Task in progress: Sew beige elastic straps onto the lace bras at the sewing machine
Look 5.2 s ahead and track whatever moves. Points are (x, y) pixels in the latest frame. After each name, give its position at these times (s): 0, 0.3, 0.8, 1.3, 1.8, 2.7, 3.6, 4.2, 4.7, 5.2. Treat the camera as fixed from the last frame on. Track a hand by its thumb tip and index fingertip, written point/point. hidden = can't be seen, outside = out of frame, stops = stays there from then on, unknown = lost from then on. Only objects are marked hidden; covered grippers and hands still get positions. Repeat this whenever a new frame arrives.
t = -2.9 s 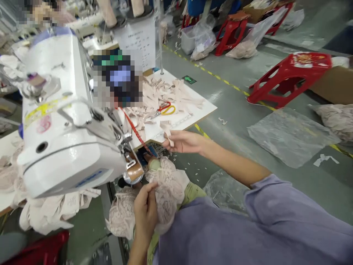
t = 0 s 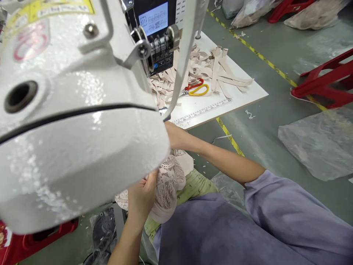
beige lace bra: (168, 184) (169, 183) (170, 171) (169, 172) (169, 171) (175, 165) (170, 166) (165, 170) (167, 169) (202, 196)
beige elastic strap: hidden hidden (152, 154) (149, 156) (151, 158) hidden hidden (146, 156) (150, 156) (171, 156)
left hand: (156, 165)/(159, 158) (155, 165)/(159, 157) (153, 173)/(155, 165) (154, 173)/(155, 166) (153, 174)/(147, 162) (169, 172)/(160, 156) (161, 172)/(151, 160) (143, 165)/(144, 172) (149, 163)/(142, 163) (187, 189)/(185, 181)
right hand: (152, 140)/(157, 138) (152, 140)/(155, 139) (151, 138)/(150, 136) (150, 138)/(149, 136) (153, 137)/(154, 136) (151, 137)/(150, 134) (151, 135)/(150, 133) (150, 134)/(150, 134) (154, 134)/(151, 132) (167, 144)/(171, 143)

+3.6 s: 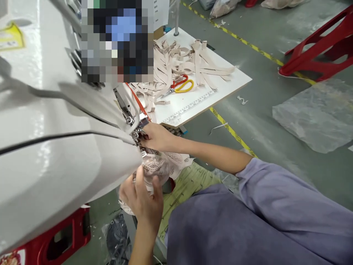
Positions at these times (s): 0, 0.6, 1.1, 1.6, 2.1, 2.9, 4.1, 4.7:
beige lace bra: (163, 168) (159, 172) (161, 171) (197, 193) (238, 217) (171, 174) (177, 190) (177, 193)
beige elastic strap: hidden (138, 162) (142, 161) (162, 158) (181, 167) (205, 143) (164, 191) (166, 201)
left hand: (155, 175)/(142, 165) (137, 171)/(140, 177) (142, 168)/(136, 169) (181, 188)/(181, 180) (209, 205)/(216, 197) (137, 184)/(137, 181) (160, 202)/(163, 199) (161, 200)/(163, 203)
right hand: (141, 140)/(139, 138) (139, 139)/(140, 139) (143, 138)/(140, 137) (156, 147)/(159, 145) (179, 161)/(181, 158) (207, 121)/(210, 124) (174, 208)/(173, 209) (170, 204)/(171, 209)

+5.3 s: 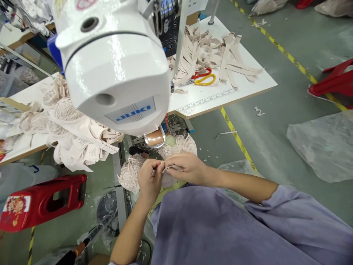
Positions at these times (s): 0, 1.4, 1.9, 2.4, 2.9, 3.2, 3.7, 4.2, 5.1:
beige lace bra: (176, 158) (174, 160) (172, 154) (167, 151) (164, 150) (169, 150) (170, 143) (170, 144) (164, 146)
beige elastic strap: (167, 167) (170, 153) (163, 137) (159, 135) (162, 132) (157, 135) hidden hidden hidden
left hand: (160, 164)/(163, 165) (163, 159)/(165, 156) (155, 148)/(154, 148) (148, 149)/(154, 139) (142, 147)/(154, 140) (149, 150)/(155, 137) (151, 144)/(155, 137) (149, 145)/(152, 137) (144, 148)/(142, 144)
right hand: (167, 169)/(164, 172) (169, 158)/(168, 162) (162, 141)/(171, 144) (159, 136)/(158, 136) (163, 142)/(161, 129) (167, 135)/(157, 129) (161, 126)/(151, 124) (160, 126)/(152, 125) (163, 130)/(159, 122)

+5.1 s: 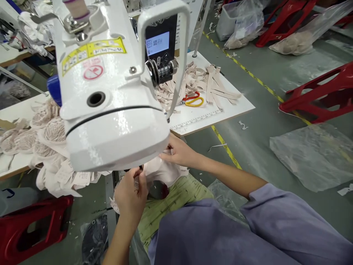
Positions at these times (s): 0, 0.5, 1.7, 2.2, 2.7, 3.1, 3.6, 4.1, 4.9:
beige lace bra: (163, 171) (170, 189) (170, 206) (184, 193) (186, 189) (174, 201) (172, 202) (171, 201) (177, 194)
beige elastic strap: hidden (159, 167) (144, 187) (154, 179) (155, 176) (154, 181) (152, 189) (152, 181) (151, 179)
red and yellow scissors: (191, 100) (191, 100) (191, 100) (191, 100) (195, 112) (192, 193) (179, 195) (175, 197) (189, 135)
left hand: (142, 174)/(139, 168) (155, 188)/(160, 186) (146, 193)/(150, 187) (156, 181)/(157, 187) (154, 179)/(154, 177) (152, 185)/(157, 183) (151, 190)/(157, 193) (152, 185)/(155, 189) (145, 183)/(147, 178)
right hand: (161, 155)/(157, 145) (166, 187)/(169, 189) (149, 191)/(145, 183) (190, 119)/(182, 114) (200, 110)/(198, 104) (198, 199)/(191, 185) (182, 198)/(175, 188) (177, 203)/(171, 188) (188, 138)/(187, 133)

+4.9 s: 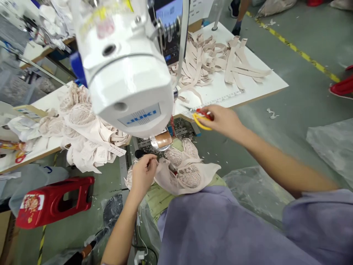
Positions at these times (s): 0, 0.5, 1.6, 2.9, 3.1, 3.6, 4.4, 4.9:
beige lace bra: (185, 171) (181, 173) (178, 143) (182, 144) (182, 144) (183, 143) (182, 161) (178, 167)
beige elastic strap: (159, 156) (159, 155) hidden hidden hidden hidden (196, 174) (188, 169)
red and yellow scissors: (201, 116) (202, 88) stops
left hand: (154, 160)/(156, 156) (173, 164)/(171, 170) (161, 146)/(162, 141) (160, 146)/(160, 141) (162, 145)/(162, 141) (160, 147)/(161, 141) (172, 173)/(171, 170) (167, 178)/(169, 182)
right hand: (199, 120)/(199, 114) (179, 177)/(172, 164) (161, 121)/(165, 122) (162, 120)/(164, 121) (164, 120)/(165, 120) (170, 120)/(171, 122) (176, 186)/(173, 186) (183, 175)/(177, 169)

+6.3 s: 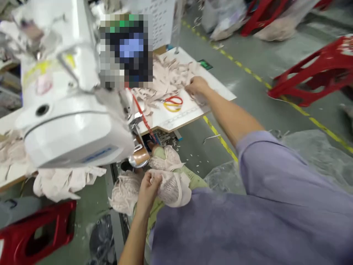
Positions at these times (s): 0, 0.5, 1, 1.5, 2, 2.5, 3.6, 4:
beige lace bra: (171, 184) (160, 186) (161, 192) (166, 197) (164, 197) (162, 188) (150, 183) (150, 181)
beige elastic strap: (193, 87) (186, 145) (160, 161) (158, 176) (161, 169) (154, 170) hidden hidden
left hand: (162, 176)/(160, 177) (149, 178)/(149, 184) (153, 185)/(152, 191) (160, 183)/(159, 178) (157, 182)/(153, 193) (156, 183)/(154, 189) (139, 170)/(144, 164) (137, 165)/(140, 159)
right hand: (188, 85)/(193, 94) (179, 133)/(183, 142) (149, 178)/(149, 178) (157, 145)/(160, 152) (161, 167)/(162, 169) (153, 183)/(150, 185) unknown

